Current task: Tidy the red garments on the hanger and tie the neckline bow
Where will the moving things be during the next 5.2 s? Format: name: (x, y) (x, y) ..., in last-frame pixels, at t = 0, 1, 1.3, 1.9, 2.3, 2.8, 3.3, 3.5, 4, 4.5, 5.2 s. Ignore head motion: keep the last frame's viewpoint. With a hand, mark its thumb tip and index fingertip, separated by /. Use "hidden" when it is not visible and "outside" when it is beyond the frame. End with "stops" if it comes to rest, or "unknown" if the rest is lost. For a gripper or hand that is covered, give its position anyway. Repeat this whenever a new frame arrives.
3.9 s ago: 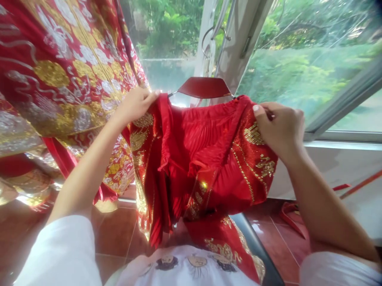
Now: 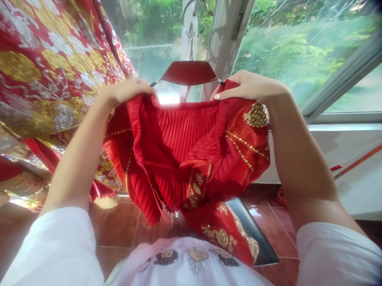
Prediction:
red pleated garment with gold embroidery: (186, 153) (186, 151) (187, 153) (191, 150) (191, 146) (187, 143) (187, 146) (189, 146) (195, 147) (200, 146) (197, 147)
left hand: (153, 93)/(154, 100) (138, 73)/(137, 83) (138, 78)/(146, 89) (146, 149)/(144, 155) (163, 158)/(162, 164) (155, 170)/(149, 188) (156, 169)/(153, 185) (158, 174)/(158, 170) (181, 187)/(184, 187) (180, 191)/(182, 194) (187, 188)/(185, 186)

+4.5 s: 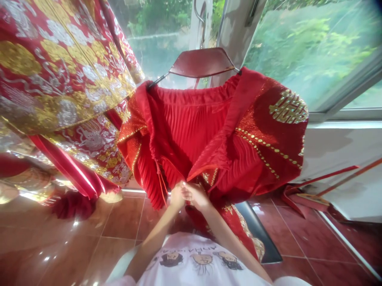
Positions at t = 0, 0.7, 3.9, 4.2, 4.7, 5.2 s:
red pleated garment with gold embroidery: (206, 143) (203, 144) (194, 151) (200, 149) (200, 144) (201, 144)
left hand: (184, 188)/(186, 191) (191, 186)/(189, 183) unknown
right hand: (181, 182)/(182, 186) (183, 163)/(183, 170) (255, 71)/(271, 85) (258, 111)/(248, 123) (196, 154)/(199, 163) (199, 158)/(201, 164)

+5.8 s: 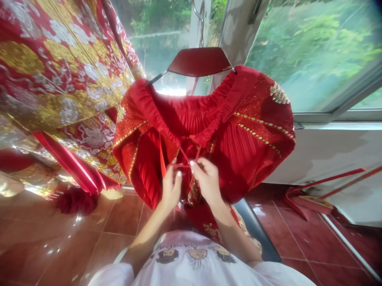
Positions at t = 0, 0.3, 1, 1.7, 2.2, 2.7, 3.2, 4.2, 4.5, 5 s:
red pleated garment with gold embroidery: (198, 143) (199, 143) (198, 142) (198, 141) (197, 143) (201, 151) (197, 150) (200, 150) (200, 150) (195, 148)
left hand: (179, 171)/(182, 165) (186, 161)/(187, 159) (173, 159)/(165, 159) (125, 170)/(138, 168) (194, 164)/(194, 169) (147, 130)/(147, 132) (162, 137)/(162, 139) (185, 126)/(172, 142) (168, 105)/(162, 119) (155, 121)/(158, 122)
right hand: (190, 162)/(192, 168) (187, 167)/(188, 174) (185, 167)/(187, 174) (186, 168)/(190, 176) (191, 165)/(190, 169) (229, 141)/(223, 139) (220, 134)/(216, 140) (194, 128)/(197, 138) (217, 115)/(219, 128) (207, 130)/(218, 132)

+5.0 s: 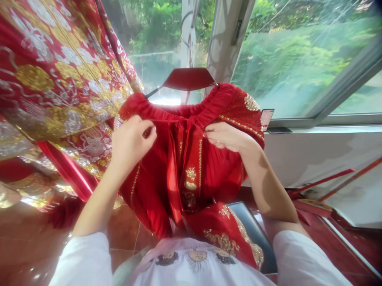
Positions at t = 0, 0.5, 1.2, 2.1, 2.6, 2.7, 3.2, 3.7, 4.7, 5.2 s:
left hand: (153, 129)/(155, 130) (187, 111)/(178, 115) (186, 126)/(183, 129) (174, 124)/(171, 130) (172, 125)/(167, 127) (174, 125)/(169, 124) (167, 130)/(165, 133) (145, 93)/(130, 108) (135, 71)/(124, 94) (144, 88)/(129, 106)
right hand: (200, 136)/(210, 138) (199, 139)/(200, 144) (191, 122)/(181, 122) (205, 119)/(202, 119) (203, 113)/(208, 121) (204, 111)/(207, 121) (222, 133)/(222, 143) (244, 104)/(245, 97) (241, 111)/(239, 118) (228, 93)/(233, 101)

